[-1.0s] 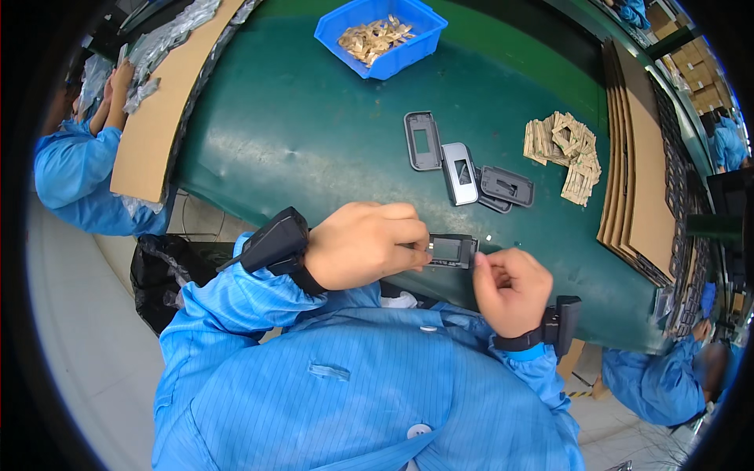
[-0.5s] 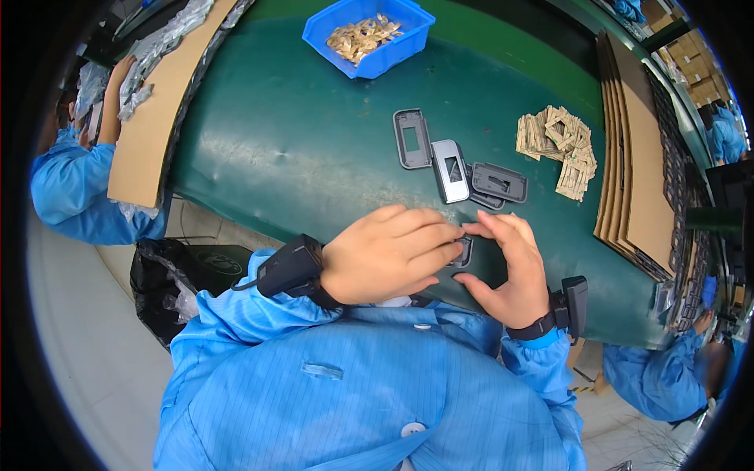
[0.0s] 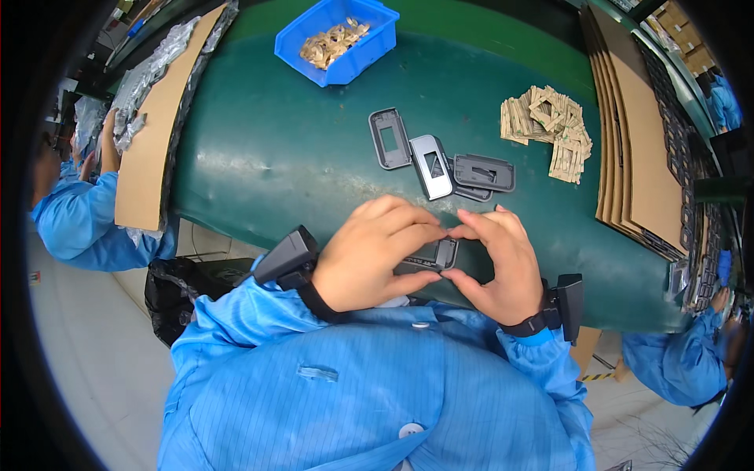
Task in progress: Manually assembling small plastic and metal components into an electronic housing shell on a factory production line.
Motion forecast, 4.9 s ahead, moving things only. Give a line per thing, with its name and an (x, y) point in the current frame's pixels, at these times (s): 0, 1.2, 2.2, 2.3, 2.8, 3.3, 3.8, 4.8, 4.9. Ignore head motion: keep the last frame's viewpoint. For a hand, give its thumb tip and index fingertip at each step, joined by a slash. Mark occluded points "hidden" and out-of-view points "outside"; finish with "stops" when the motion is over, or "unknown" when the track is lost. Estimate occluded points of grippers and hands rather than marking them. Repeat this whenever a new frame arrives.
dark grey plastic shell with window: (484, 173) (484, 173) (484, 173) (484, 173) (495, 190) (495, 200) stops
left hand: (426, 278)/(441, 232) (400, 272)/(416, 222) (415, 277)/(431, 267) (415, 277)/(431, 267) (415, 277)/(434, 266) (413, 276)/(438, 264) (419, 271)/(435, 233) (414, 272)/(428, 236) (414, 272)/(429, 236)
right hand: (455, 272)/(461, 212) (454, 268)/(461, 212) (459, 262)/(456, 219) (458, 261)/(456, 218) (458, 278)/(459, 233) (456, 272)/(457, 230) (454, 274)/(455, 229) (455, 271)/(460, 223) (455, 271)/(460, 222)

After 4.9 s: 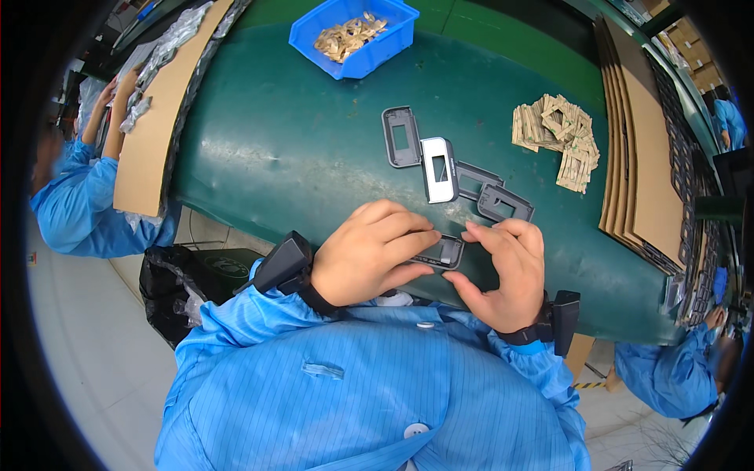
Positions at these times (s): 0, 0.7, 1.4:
left hand: (420, 272)/(438, 237) (432, 261)/(437, 240) (425, 245)/(434, 239)

